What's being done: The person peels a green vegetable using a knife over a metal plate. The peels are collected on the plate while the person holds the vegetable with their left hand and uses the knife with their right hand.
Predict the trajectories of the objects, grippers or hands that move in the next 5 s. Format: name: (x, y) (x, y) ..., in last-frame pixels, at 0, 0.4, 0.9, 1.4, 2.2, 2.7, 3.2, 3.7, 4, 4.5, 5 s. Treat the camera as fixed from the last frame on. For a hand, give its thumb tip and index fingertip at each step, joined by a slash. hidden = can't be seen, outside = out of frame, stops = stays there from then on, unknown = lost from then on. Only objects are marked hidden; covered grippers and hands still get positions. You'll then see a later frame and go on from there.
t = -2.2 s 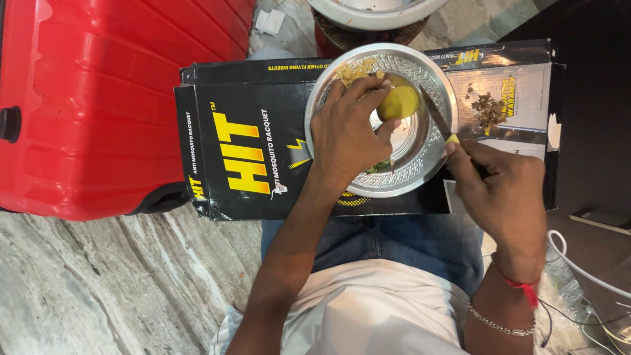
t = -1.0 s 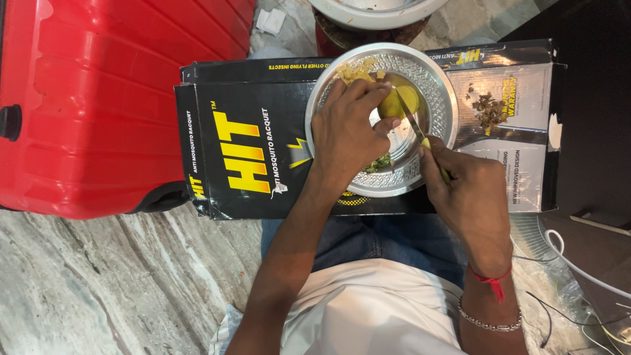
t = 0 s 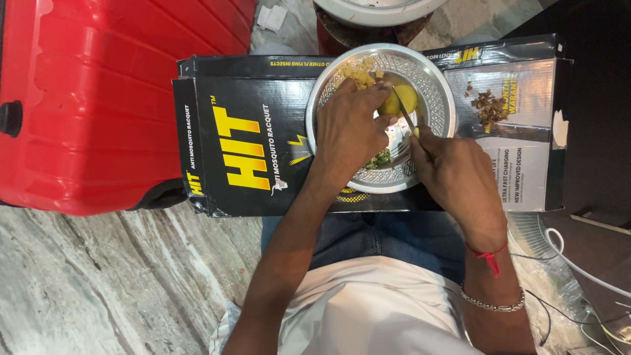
small knife with yellow-green handle: (412, 127) (409, 124) (407, 131) (408, 135) (406, 134) (408, 145) (415, 154) (430, 146) (417, 135) (416, 143) (416, 129)
right hand: (410, 144)/(416, 143) (407, 138)/(413, 139) (403, 145)/(409, 149) (405, 152)/(410, 152) (403, 150)/(412, 151) (408, 165)/(414, 167) (414, 175)/(426, 181) (430, 170)/(434, 160) (415, 152)/(421, 141) (417, 164)/(423, 161) (414, 146)/(417, 141)

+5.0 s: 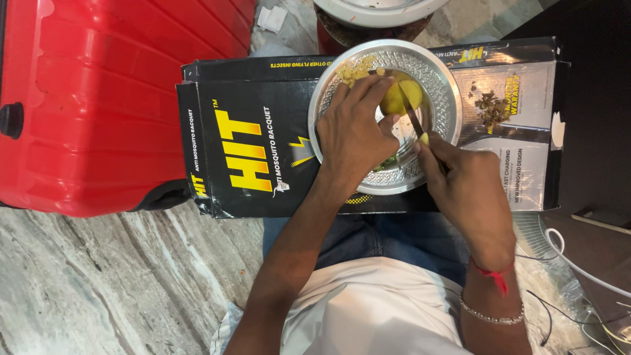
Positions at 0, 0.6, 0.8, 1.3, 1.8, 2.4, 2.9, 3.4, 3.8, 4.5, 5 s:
small knife with yellow-green handle: (420, 131) (426, 126) (424, 128) (413, 136) (434, 152) (416, 131) (413, 130) (409, 126) (405, 123) (400, 122) (404, 125)
right hand: (417, 148)/(421, 144) (422, 139)/(426, 135) (422, 145)/(424, 142) (410, 150)/(418, 155) (436, 176)/(441, 159) (414, 150)/(421, 130) (411, 147)/(415, 134) (407, 140)/(410, 136) (402, 138)/(407, 136) (395, 145)/(405, 144) (407, 148)/(414, 159)

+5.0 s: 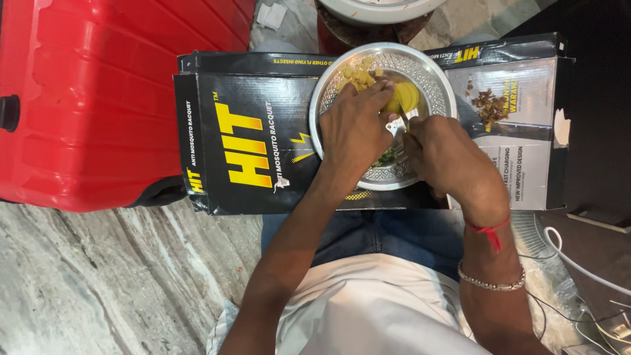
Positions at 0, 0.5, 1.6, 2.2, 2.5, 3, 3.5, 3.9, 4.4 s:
small knife with yellow-green handle: (406, 122) (405, 122) (418, 162) (416, 131) (410, 128) (423, 125) (424, 130) (420, 129) (412, 131)
right hand: (409, 146)/(416, 156) (401, 141)/(407, 150) (418, 181)/(423, 178) (412, 148)/(415, 135) (404, 140)/(411, 141) (422, 137)/(413, 145) (421, 143)/(424, 130) (418, 146)/(425, 124) (409, 145)/(411, 141)

